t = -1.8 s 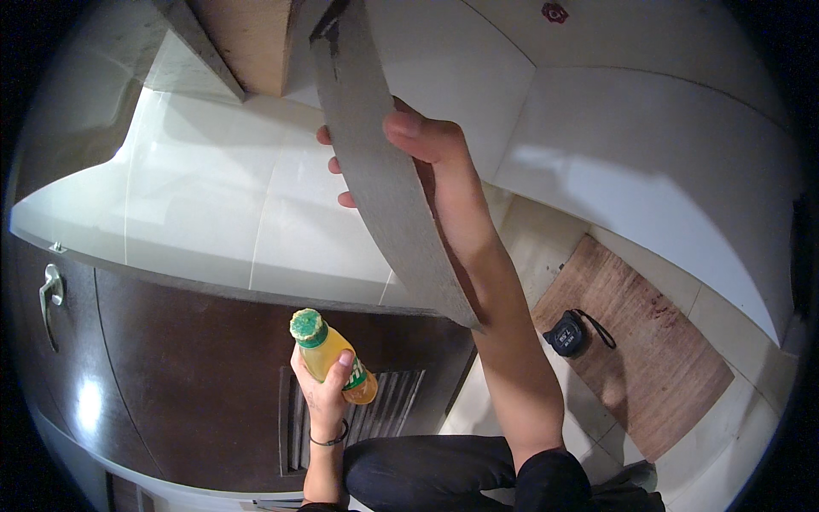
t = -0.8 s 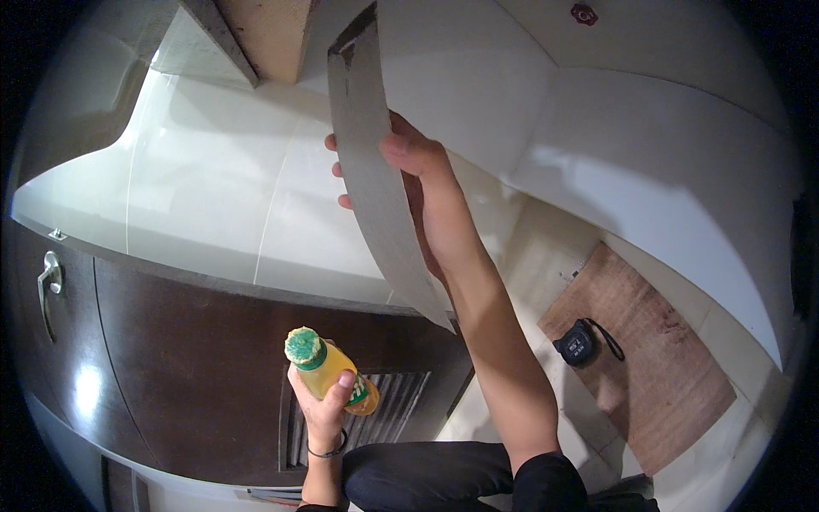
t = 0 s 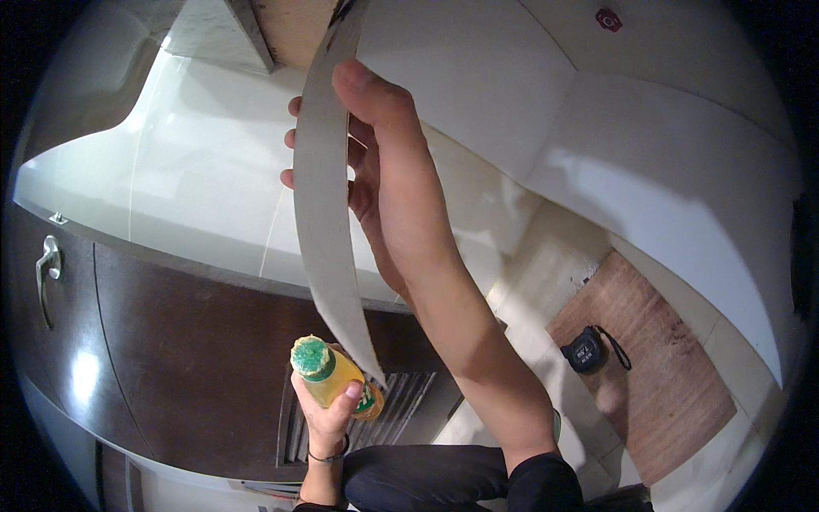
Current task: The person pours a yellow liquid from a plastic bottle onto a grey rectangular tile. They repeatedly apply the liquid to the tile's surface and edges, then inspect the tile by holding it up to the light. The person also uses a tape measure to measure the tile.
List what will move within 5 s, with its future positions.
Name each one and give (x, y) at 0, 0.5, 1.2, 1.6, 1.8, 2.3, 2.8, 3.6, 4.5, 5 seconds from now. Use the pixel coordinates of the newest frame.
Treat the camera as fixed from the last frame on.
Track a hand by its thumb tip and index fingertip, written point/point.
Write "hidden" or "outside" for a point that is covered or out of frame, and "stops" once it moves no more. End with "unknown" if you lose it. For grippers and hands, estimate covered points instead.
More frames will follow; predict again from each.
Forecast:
plastic bottle of yellow liquid with green cap: (337, 379) (356, 389) (346, 400) (347, 403) (341, 407) (339, 407) (337, 406) (337, 407) (326, 402) (327, 354)
thin grey rectangular tile: (321, 192) (369, 206) (409, 161) (405, 210) (389, 178) (350, 156) (341, 181) (364, 173) (336, 163) (463, 318)
left hand: (353, 386)/(326, 347) (390, 396)/(360, 368) (369, 411)/(349, 381) (369, 411)/(347, 383) (362, 418)/(340, 388) (362, 420)/(340, 387) (359, 417)/(336, 387) (358, 418)/(336, 387) (347, 414)/(324, 383) (352, 367)/(309, 326)
right hand: (349, 69)/(336, 68) (390, 134)/(362, 102) (397, 94)/(359, 92) (423, 188)/(379, 149) (392, 133)/(359, 115) (349, 109)/(336, 101) (334, 144)/(337, 111) (361, 132)/(347, 117) (326, 117)/(322, 103) (477, 283)/(430, 281)

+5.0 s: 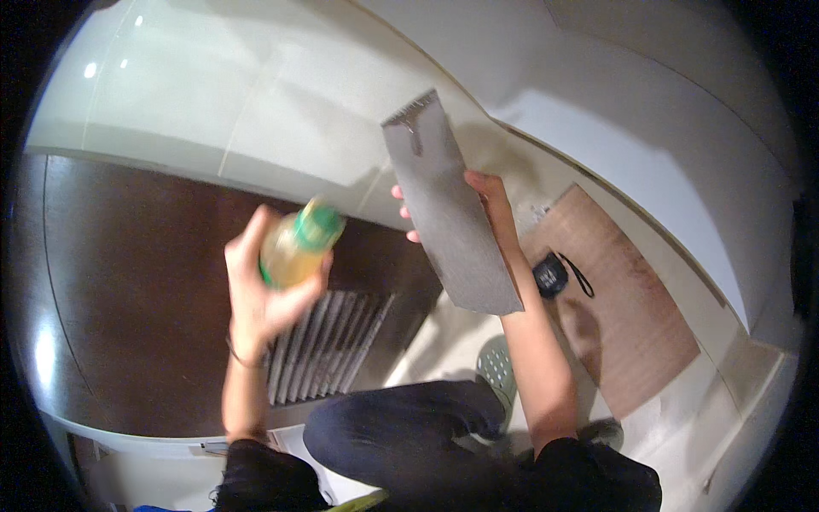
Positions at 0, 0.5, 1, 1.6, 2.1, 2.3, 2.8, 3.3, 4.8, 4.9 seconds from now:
plastic bottle of yellow liquid with green cap: (294, 250) (356, 146) (375, 137) (372, 137) (371, 132) (365, 133) (356, 142) (347, 148) (280, 307) (280, 310)
thin grey rectangular tile: (447, 209) (494, 263) (483, 269) (482, 269) (477, 270) (478, 270) (478, 271) (477, 270) (341, 37) (341, 34)
left hand: (322, 265)/(276, 215) (367, 157)/(395, 129) (401, 166)/(413, 119) (402, 169)/(408, 114) (402, 159)/(407, 115) (397, 160)/(402, 116) (384, 173)/(394, 124) (374, 174)/(382, 133) (295, 297)/(252, 279) (293, 303)/(251, 283)
right hand: (465, 168)/(410, 173) (512, 224)/(467, 227) (505, 229)/(455, 235) (504, 231)/(451, 231) (499, 235)/(445, 232) (500, 234)/(446, 235) (501, 234)/(445, 234) (504, 234)/(444, 231) outside/(329, 3) outside/(331, 0)

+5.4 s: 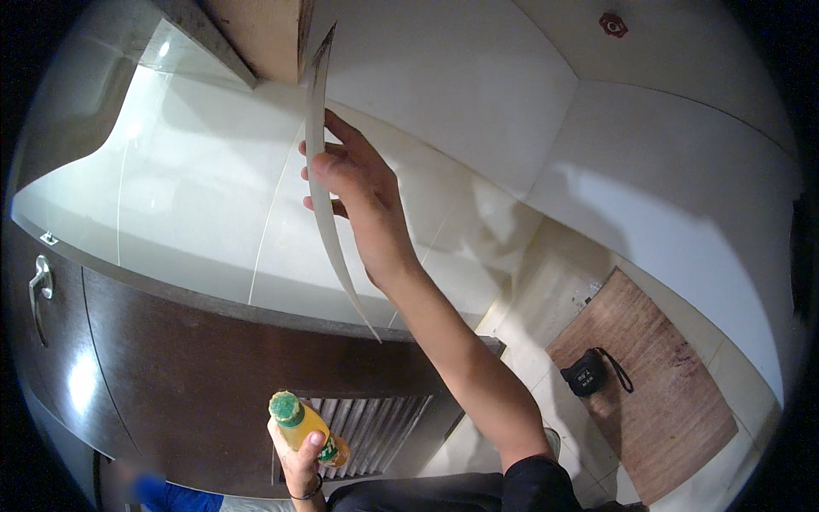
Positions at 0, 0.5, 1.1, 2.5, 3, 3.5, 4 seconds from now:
thin grey rectangular tile: (317, 179) (313, 171) (290, 162) (294, 181) (332, 163) (332, 167) (324, 170)
left hand: (312, 431)/(287, 400) (310, 441)/(290, 404) (312, 444)/(298, 412) stops
right hand: (312, 157)/(319, 113) (312, 141)/(314, 119) (284, 139)/(293, 114) (289, 153)/(288, 137) (324, 126)/(318, 134) (321, 138)/(312, 135) (317, 149)/(323, 116)

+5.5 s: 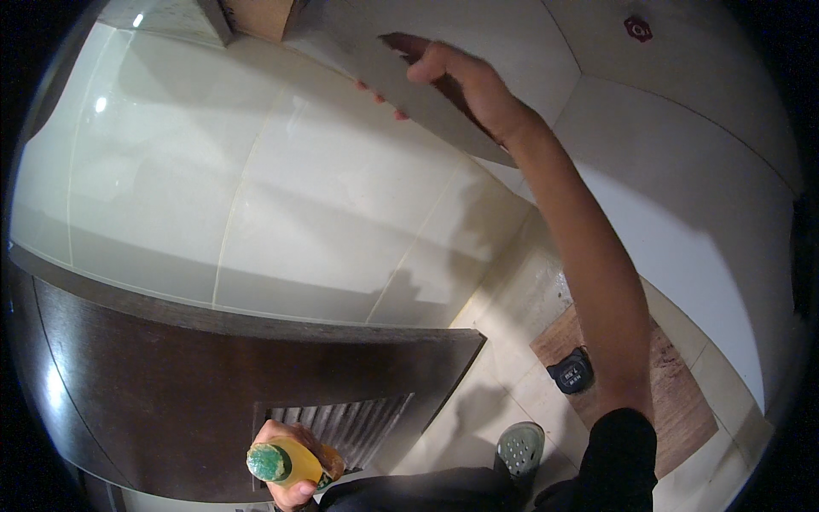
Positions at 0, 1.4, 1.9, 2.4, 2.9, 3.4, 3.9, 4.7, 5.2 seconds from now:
plastic bottle of yellow liquid with green cap: (294, 462) (291, 401) (311, 360) (305, 367) (298, 365) (302, 365) (299, 374) (311, 413) (294, 474)
thin grey rectangular tile: (403, 87) (471, 374) (481, 434) (476, 447) (476, 451) (476, 453) (477, 444) (492, 435) (321, 175)
left hand: (305, 481)/(289, 440) (326, 403)/(289, 376) (334, 376)/(335, 343) (340, 376)/(327, 343) (328, 378)/(317, 335) (333, 380)/(320, 334) (335, 391)/(318, 348) (340, 420)/(311, 393) (301, 472)/(261, 441)
right hand: (402, 78)/(363, 61) (466, 325)/(422, 351) (465, 394)/(432, 415) (447, 415)/(422, 422) (444, 423)/(419, 422) (449, 425)/(420, 423) (453, 418)/(417, 408) (524, 395)/(416, 389) (346, 124)/(302, 134)

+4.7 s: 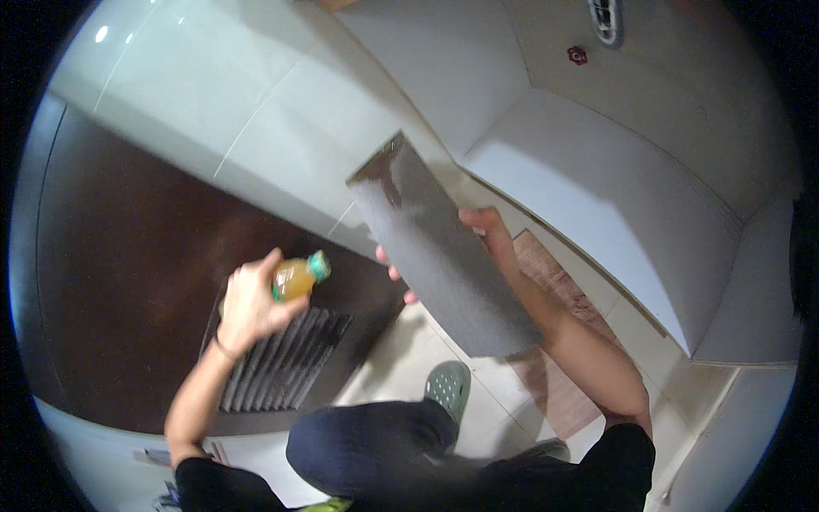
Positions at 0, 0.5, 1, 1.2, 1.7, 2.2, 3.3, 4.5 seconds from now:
plastic bottle of yellow liquid with green cap: (276, 285) (248, 350) (259, 333) (267, 327) (274, 318) (279, 321) (285, 331) (280, 335)
thin grey rectangular tile: (438, 251) (341, 97) (331, 73) (346, 86) (439, 35) (418, 44) (433, 50) (328, 74)
left hand: (301, 295)/(280, 267) (258, 341)/(220, 319) (272, 328)/(248, 310) (283, 325)/(262, 310) (295, 317)/(276, 311) (300, 323)/(280, 311) (307, 336)/(284, 318) (309, 359)/(269, 297)
right hand: (459, 201)/(385, 218) (369, 69)/(334, 71) (359, 50)/(338, 49) (377, 54)/(342, 52) outside/(382, 3) (402, 3)/(368, 1) (418, 2)/(370, 2) (360, 30)/(336, 35)

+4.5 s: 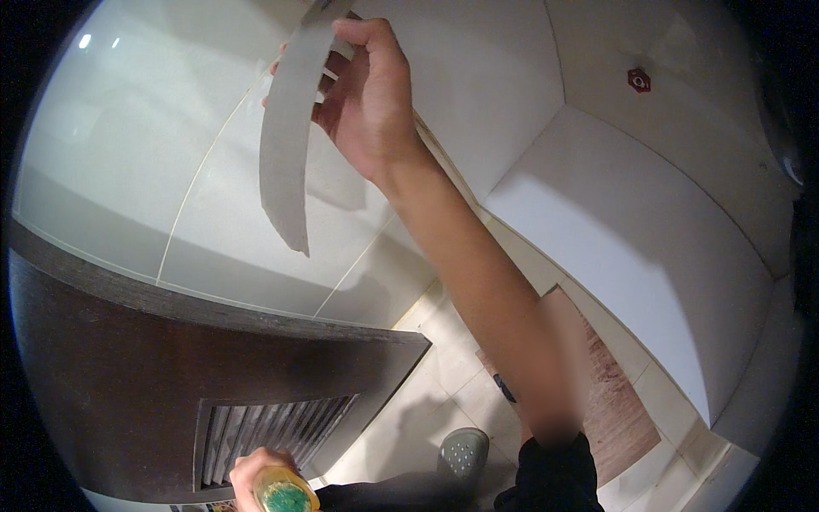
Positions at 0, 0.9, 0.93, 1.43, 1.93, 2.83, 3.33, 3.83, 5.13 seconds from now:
plastic bottle of yellow liquid with green cap: (285, 494) (287, 493) (287, 493) (288, 493) (290, 495) (285, 477) (289, 473) (290, 478) (319, 502)
thin grey rectangular tile: (290, 109) (348, 115) (351, 112) (379, 103) (341, 105) (280, 53) (346, 168) (399, 97) (417, 412)
left hand: outside/(259, 441) outside/(263, 443) outside/(264, 443) outside/(266, 442) outside/(266, 444) (313, 496)/(254, 432) (315, 492)/(253, 430) (317, 496)/(255, 435) outside/(291, 467)
right hand: (344, 24)/(304, 36) (381, 24)/(325, 50) (383, 20)/(327, 46) (398, 20)/(328, 40) (378, 43)/(313, 57) outside (360, 167)/(365, 45) (472, 43)/(397, 6) outside/(465, 13)

